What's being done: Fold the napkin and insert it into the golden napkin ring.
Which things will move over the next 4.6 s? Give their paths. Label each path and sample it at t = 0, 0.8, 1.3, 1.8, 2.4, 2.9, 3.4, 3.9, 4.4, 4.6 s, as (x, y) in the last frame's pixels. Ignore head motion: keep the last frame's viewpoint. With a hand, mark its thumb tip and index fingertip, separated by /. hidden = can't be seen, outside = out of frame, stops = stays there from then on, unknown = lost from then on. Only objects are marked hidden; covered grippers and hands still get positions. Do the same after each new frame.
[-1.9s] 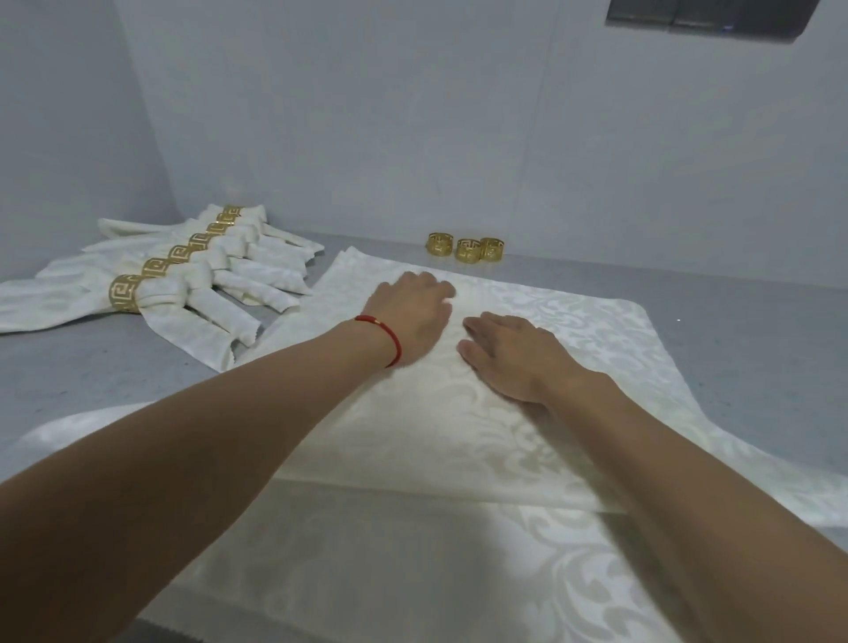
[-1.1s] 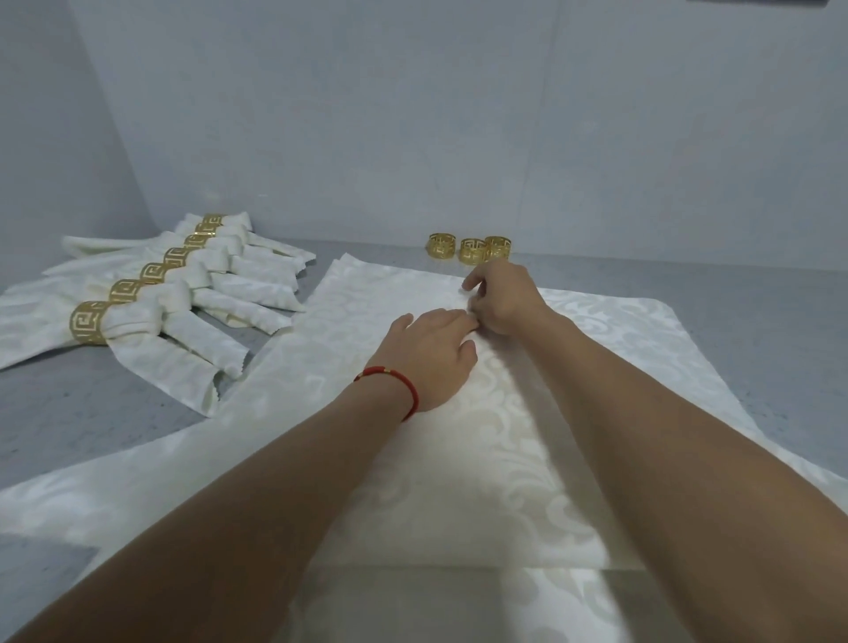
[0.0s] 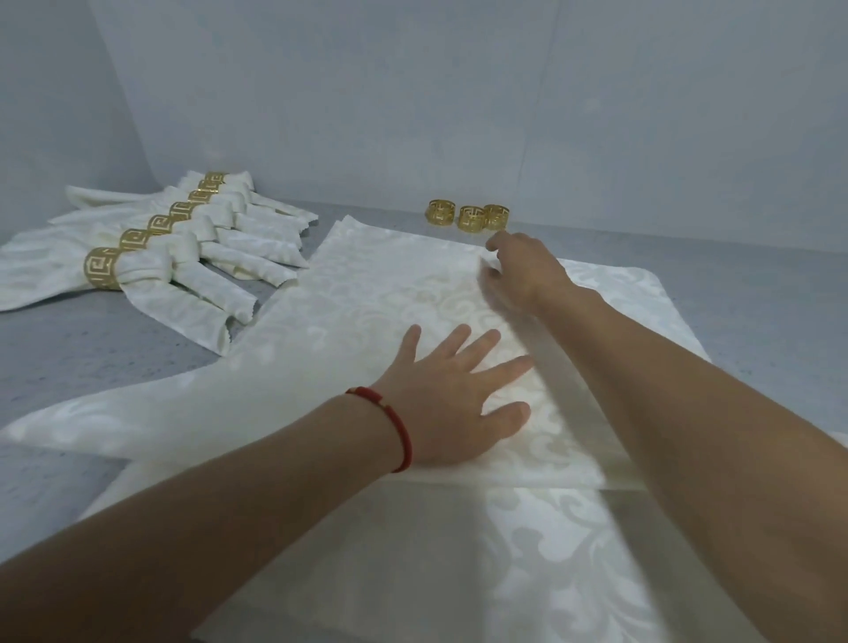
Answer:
cream damask napkin: (470, 384) (467, 390) (458, 394) (462, 403) (469, 402) stops
left hand: (524, 401)/(532, 351) (523, 409)/(532, 355) (467, 260)/(474, 266) (452, 264)/(458, 270) (454, 263)/(464, 262) (435, 275)/(461, 275) (443, 278)/(451, 286) (446, 283)/(451, 297) (426, 288)/(452, 298) (425, 301)/(439, 312)
right hand: (489, 266)/(493, 248) (476, 265)/(476, 269) (498, 273)/(486, 284) (489, 269)/(483, 271) (494, 272)/(489, 286) (498, 279)/(487, 281) (506, 284)/(497, 290) (511, 297)/(494, 292) (512, 302)/(502, 298) (519, 299)/(503, 301)

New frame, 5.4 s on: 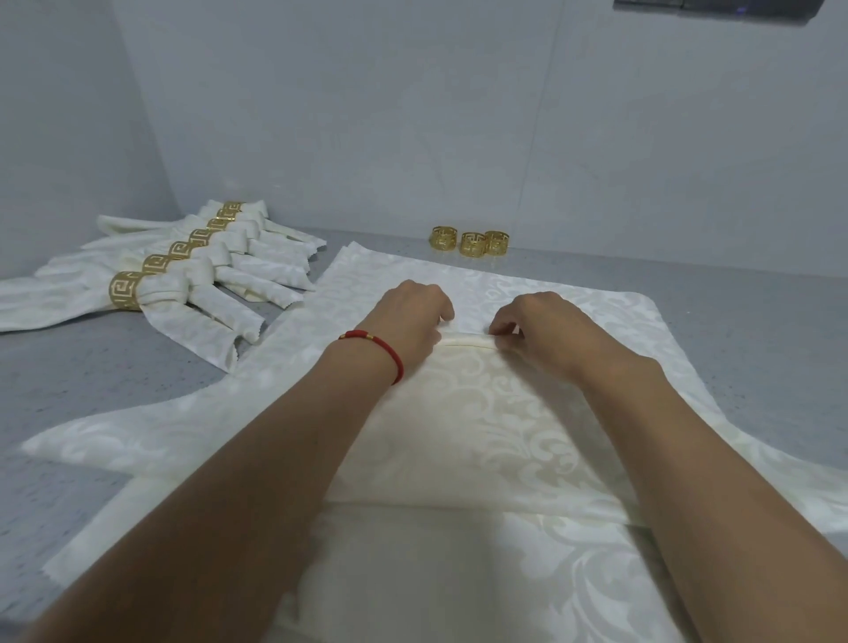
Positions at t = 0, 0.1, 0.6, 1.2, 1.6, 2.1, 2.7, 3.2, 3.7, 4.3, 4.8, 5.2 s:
cream damask napkin: (464, 427) (464, 428) (464, 425) (469, 424) (474, 428) (478, 442) (475, 458) (475, 464) (475, 468) (468, 490) (443, 518) (418, 500)
left hand: (430, 324)/(444, 318) (429, 328)/(441, 328) (419, 331)/(439, 332) (407, 343)/(438, 341) (414, 355)/(435, 369) (408, 378)/(423, 390) (401, 399)/(425, 403) (388, 406)/(419, 418) (409, 414)/(412, 413) (401, 456)/(414, 450) (373, 564)/(405, 533) (398, 482)/(386, 480)
right hand: (508, 335)/(500, 338) (503, 335)/(500, 337) (532, 343)/(506, 339) (519, 355)/(512, 355) (543, 363)/(519, 357) (543, 395)/(531, 398) (539, 431)/(534, 426) (548, 440)/(541, 437) (550, 441)/(543, 439) (546, 474)/(528, 475) (459, 465)/(462, 412) (428, 469)/(440, 406)

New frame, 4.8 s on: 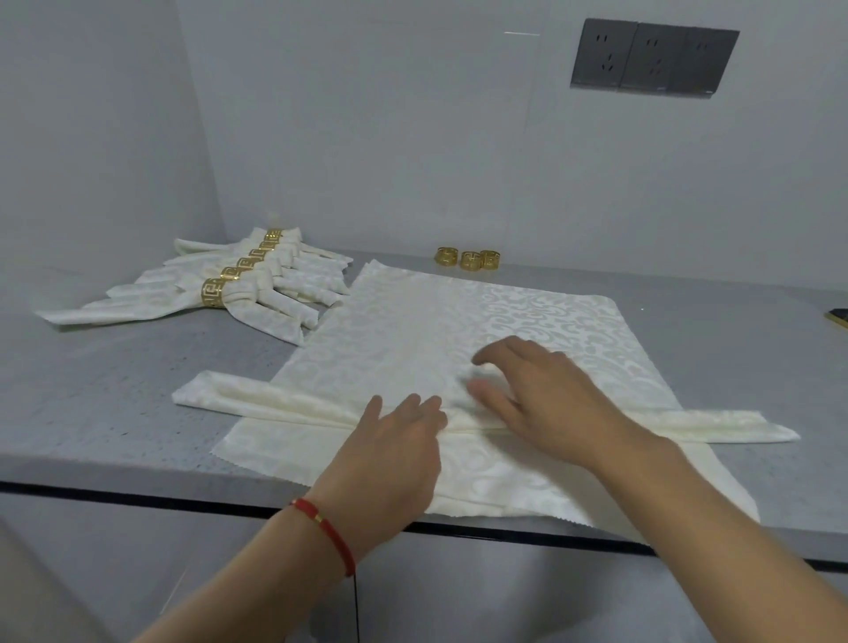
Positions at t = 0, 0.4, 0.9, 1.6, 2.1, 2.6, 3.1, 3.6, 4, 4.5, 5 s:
cream damask napkin: (464, 420) (445, 419) (447, 423) (487, 410) (477, 408) (474, 413) (459, 413) (467, 389) (457, 387) (462, 375) (468, 371)
left hand: (420, 448)/(438, 434) (432, 403)/(424, 403) (434, 415)/(431, 403) (467, 405)/(447, 408) (431, 402)/(408, 401) (432, 402)/(405, 397) (433, 405)/(410, 407) (462, 365)/(415, 380) (461, 370)/(414, 381) (456, 371)/(450, 369) (460, 383)/(455, 360)
right hand: (474, 380)/(474, 357) (452, 395)/(456, 364) (446, 410)/(459, 358) (511, 378)/(497, 379) (506, 402)/(525, 403) (510, 382)/(508, 405) (481, 412)/(498, 406) (475, 389)/(503, 384) (465, 395)/(452, 371) (468, 385)/(454, 356) (475, 376)/(471, 366)

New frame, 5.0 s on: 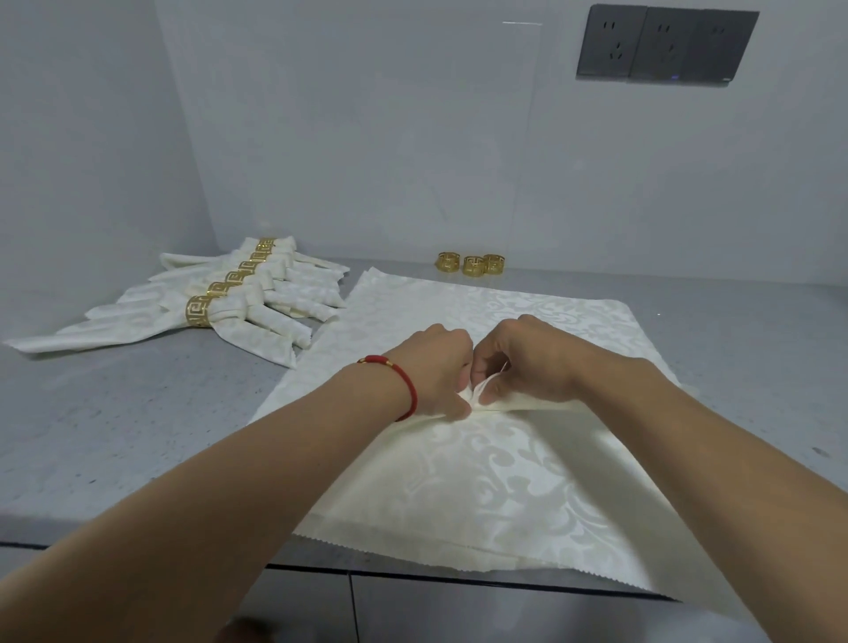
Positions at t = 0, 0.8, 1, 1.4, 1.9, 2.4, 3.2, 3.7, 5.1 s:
cream damask napkin: (474, 395) (476, 388) (429, 328) (405, 314) (394, 300) (402, 289) (409, 294) (410, 297) (454, 298)
golden napkin ring: (473, 265) (473, 265) (473, 265) (473, 265) (467, 245) (538, 285) (495, 306) (489, 313) (483, 298)
left hand: (466, 409)/(460, 384) (453, 392)/(459, 370) (397, 326)/(403, 315) (376, 316)/(381, 310) (374, 305)/(370, 304) (370, 317)/(373, 308) (378, 310)/(371, 308) (379, 311)/(371, 309) (411, 311)/(415, 311)
right hand: (483, 400)/(478, 390) (481, 392)/(471, 378) (480, 314)/(478, 302) (476, 273)/(476, 277) (470, 248)/(472, 249) (535, 291)/(548, 282) (497, 327)/(498, 289) (489, 333)/(490, 301) (488, 294)/(481, 296)

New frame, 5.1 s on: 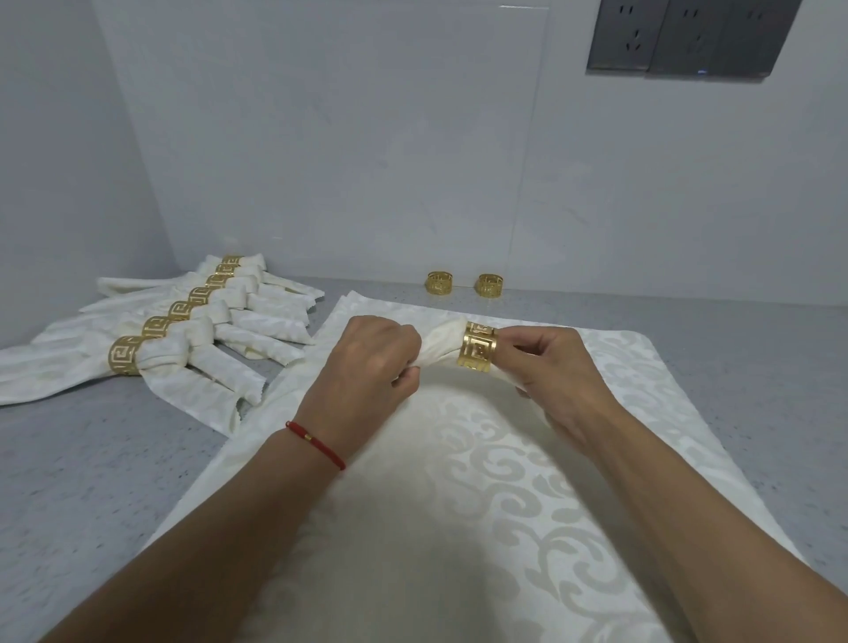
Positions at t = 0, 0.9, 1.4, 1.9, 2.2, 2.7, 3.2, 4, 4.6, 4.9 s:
cream damask napkin: (441, 345) (442, 358) (431, 364) (432, 365) (437, 369) (435, 409) (436, 405) (435, 398) (268, 383) (114, 399)
golden napkin ring: (477, 346) (469, 355) (431, 362) (426, 366) (435, 369) (435, 410) (436, 406) (435, 399) (241, 390) (64, 407)
left hand: (387, 360)/(391, 363) (418, 384)/(420, 346) (446, 375)/(437, 348) (438, 393)/(433, 344) (432, 366)/(421, 334) (417, 406)/(413, 390) (410, 403)/(410, 377) (399, 377)/(397, 377) (194, 364)/(192, 392) (20, 383)/(10, 409)
right hand: (483, 341)/(475, 343) (464, 354)/(471, 356) (449, 359)/(451, 358) (459, 350)/(472, 365) (462, 346)/(483, 366) (480, 436)/(486, 420) (459, 397)/(465, 396) (473, 387)/(475, 395) (293, 366)/(324, 391) (129, 392)/(151, 409)

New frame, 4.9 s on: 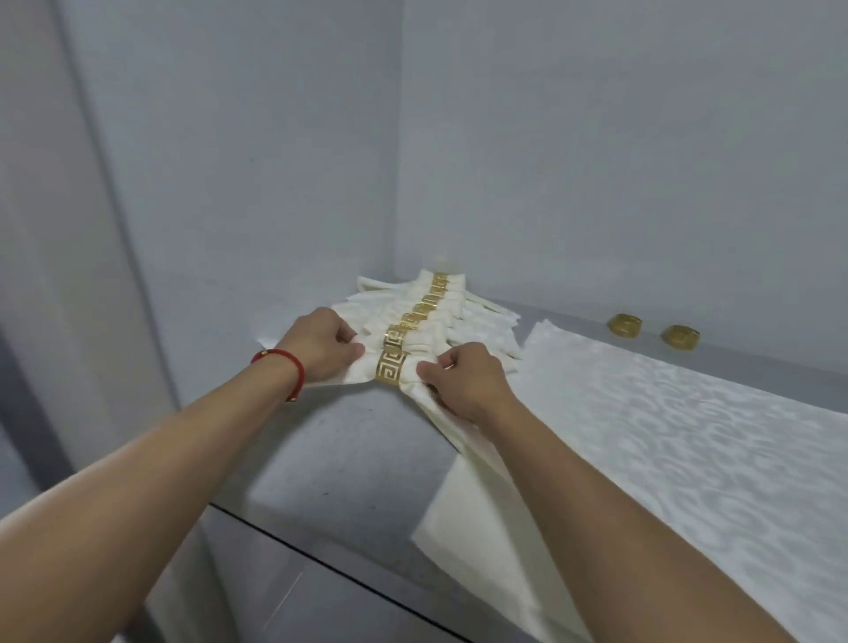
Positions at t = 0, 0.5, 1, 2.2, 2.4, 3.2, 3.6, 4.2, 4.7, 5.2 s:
cream damask napkin: (390, 369) (385, 355) (411, 367) (383, 354) stops
golden napkin ring: (390, 367) (382, 350) hidden (380, 352) stops
cream damask napkin: (649, 471) (649, 471) (649, 471) (738, 540) (729, 549) (776, 563) (827, 594) (736, 606) (657, 506) (661, 518)
left hand: (359, 344)/(353, 360) (361, 330)/(361, 325) (421, 361)/(436, 324) (628, 402)/(639, 405) (605, 405)/(614, 393) outside outside (762, 520)/(714, 539) (676, 410)/(647, 388) (668, 428)/(664, 419)
right hand: (422, 366)/(435, 383) (413, 353)/(425, 362) (535, 363)/(532, 368) outside outside outside outside outside (738, 441)/(745, 407) (715, 452)/(706, 454)

